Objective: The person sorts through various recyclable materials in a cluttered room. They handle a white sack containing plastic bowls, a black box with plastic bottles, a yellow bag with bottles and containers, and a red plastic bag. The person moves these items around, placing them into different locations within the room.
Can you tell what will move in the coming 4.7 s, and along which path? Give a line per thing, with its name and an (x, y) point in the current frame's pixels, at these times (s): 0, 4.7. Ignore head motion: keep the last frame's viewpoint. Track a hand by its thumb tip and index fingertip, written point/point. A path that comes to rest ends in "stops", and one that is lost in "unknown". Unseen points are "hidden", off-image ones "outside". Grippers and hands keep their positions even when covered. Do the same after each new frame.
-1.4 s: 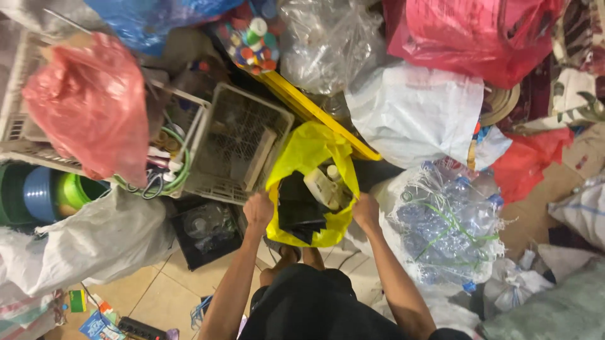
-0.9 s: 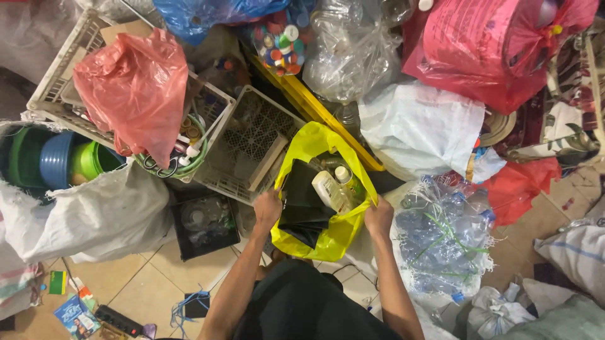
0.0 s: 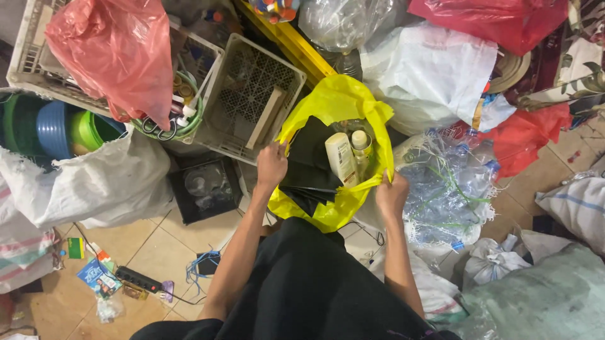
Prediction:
yellow plastic bag of containers: (331, 156) (16, 99)
right hand: (385, 172)/(380, 173) (1, 27)/outside

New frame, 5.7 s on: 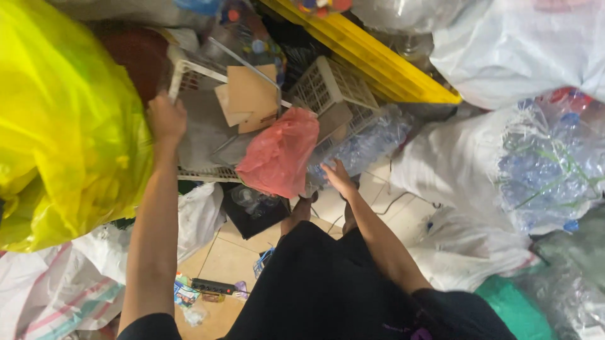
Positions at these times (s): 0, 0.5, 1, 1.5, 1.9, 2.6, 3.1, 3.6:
yellow plastic bag of containers: (61, 127) (61, 127) (61, 127) (61, 127) (61, 127) (39, 186) (74, 164) (82, 149)
large white plastic crate with cardboard and scraps: (222, 123) (222, 122) (230, 125) (244, 126) (252, 126) (253, 113) (259, 110) (245, 104)
red plastic bag: (281, 153) (283, 153) (288, 152) (299, 158) (308, 168) (315, 151) (313, 145) (293, 143)
left hand: (180, 101)/(172, 101) (174, 104)/(165, 102) (184, 107)/(174, 105) (189, 104)/(179, 109) (194, 105)/(186, 104) (161, 162)/(149, 142) (173, 166)/(157, 149) (176, 173)/(158, 155)
right hand: (322, 164)/(330, 158) (346, 138)/(356, 133) (306, 153)/(303, 149) (309, 149)/(323, 137) (321, 147)/(319, 146) (326, 140)/(326, 143) (318, 133)/(321, 135) (289, 133)/(319, 112)

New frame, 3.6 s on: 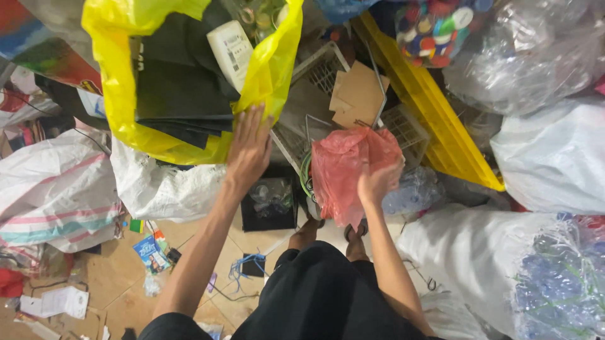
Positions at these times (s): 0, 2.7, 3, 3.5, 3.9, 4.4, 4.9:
yellow plastic bag of containers: (189, 76) (127, 37) (192, 56) stops
large white plastic crate with cardboard and scraps: (333, 115) (332, 128) (332, 128) (332, 128) (331, 125) (324, 128) (384, 174)
red plastic bag: (352, 170) (362, 186) (362, 186) (362, 186) (350, 193) (334, 200) (391, 265)
left hand: (270, 137)/(269, 114) (110, 50)/(83, 52) (171, 127)/(137, 121) (312, 171)/(290, 162) (312, 171)/(299, 165) (295, 181)/(300, 181) (348, 228)/(350, 229)
right hand: (365, 159)/(401, 156) outside (350, 89)/(360, 74) (393, 196)/(404, 191) (386, 194)/(390, 191) (385, 213)/(390, 210) (413, 263)/(412, 254)

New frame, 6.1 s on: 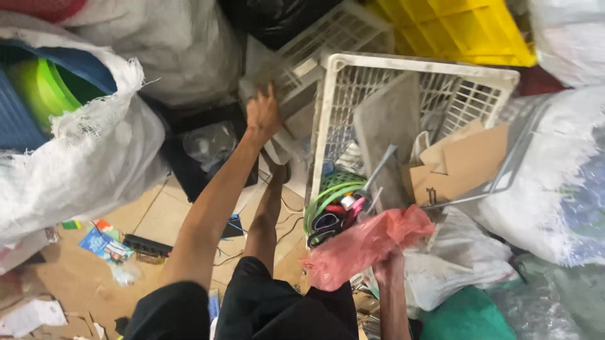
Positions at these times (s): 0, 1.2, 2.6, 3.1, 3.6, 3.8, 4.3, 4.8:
large white plastic crate with cardboard and scraps: (402, 146) (374, 151) (121, 261) (136, 240) (131, 243) (131, 251) (119, 249) (119, 249)
small beige plastic basket: (307, 66) (227, 165) hidden hidden hidden hidden hidden (150, 221)
red plastic bag: (369, 246) (375, 239) (198, 269) (182, 248) (164, 255) (158, 262) (155, 266) (155, 266)
left hand: (275, 115)/(268, 78) (238, 225)/(233, 216) (173, 288)/(178, 280) (177, 257)/(176, 251) (139, 299)/(155, 274) (145, 300)/(160, 278) (173, 276)/(155, 293) (266, 207)/(259, 198)
right hand: (384, 242)/(386, 229) (395, 249)/(397, 223) (198, 255)/(193, 250) (181, 244)/(176, 237) (184, 233)/(182, 233) (176, 239)/(180, 236) (258, 205)/(265, 197) (336, 138)/(355, 128)

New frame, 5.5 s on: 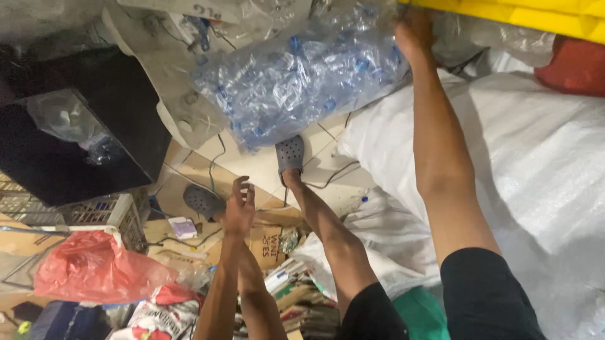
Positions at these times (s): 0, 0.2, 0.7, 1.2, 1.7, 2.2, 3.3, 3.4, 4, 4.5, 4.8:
large white plastic crate with cardboard and scraps: (57, 246) (57, 246) (57, 246) (57, 246) (57, 246) (57, 246) (57, 246) (57, 246) (57, 246) outside (13, 233)
red plastic bag: (99, 272) (99, 272) (99, 272) (99, 272) (99, 272) (99, 272) (99, 272) (99, 272) (99, 272) (61, 258) (69, 254)
clear bag of crushed plastic bottles: (302, 77) (290, 81) (292, 154) (336, 108) (386, 28) (227, 71) stops
left hand: (252, 184)/(247, 173) (256, 185)/(252, 174) (260, 202)/(242, 173) (266, 156)/(284, 145) (302, 78)/(325, 70) (310, 113)/(322, 88) (147, 273)/(154, 260) (135, 283)/(141, 270) (75, 270)/(73, 270) (60, 271)/(62, 269) (68, 267)/(68, 266)
right hand: (394, 12)/(401, 11) (381, 21)/(391, 17) (295, 203)/(297, 193) (302, 198)/(292, 163) (336, 76)/(339, 63) (383, 151)/(419, 99) (236, 231)/(238, 207) (221, 235)/(220, 211) (95, 206)/(87, 174) (61, 200)/(61, 190) (69, 200)/(66, 193)

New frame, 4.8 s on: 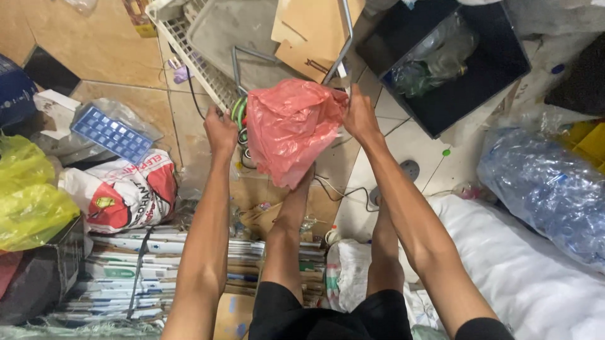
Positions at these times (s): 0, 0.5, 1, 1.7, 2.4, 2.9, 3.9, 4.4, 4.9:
large white plastic crate with cardboard and scraps: (255, 47) (255, 54) (266, 57) (280, 63) (271, 71) (246, 79) (274, 128) (264, 204) (470, 144)
red plastic bag: (293, 127) (293, 135) (297, 132) (298, 133) (294, 142) (274, 166) (287, 259) (307, 311) (418, 293)
left hand: (226, 111)/(224, 109) (227, 115)/(225, 115) (231, 113)/(227, 115) (237, 110)/(234, 109) (206, 109)/(236, 99) (210, 121)/(231, 116) (260, 188)/(272, 183) (258, 244)/(270, 235) (326, 219)/(333, 206)
right hand: (348, 99)/(349, 91) (343, 109)/(351, 103) (348, 113)/(354, 105) (341, 115)/(360, 103) (353, 101)/(362, 91) (331, 126)/(351, 108) (376, 233)/(386, 185) (417, 296)/(414, 229) (564, 314)/(557, 259)

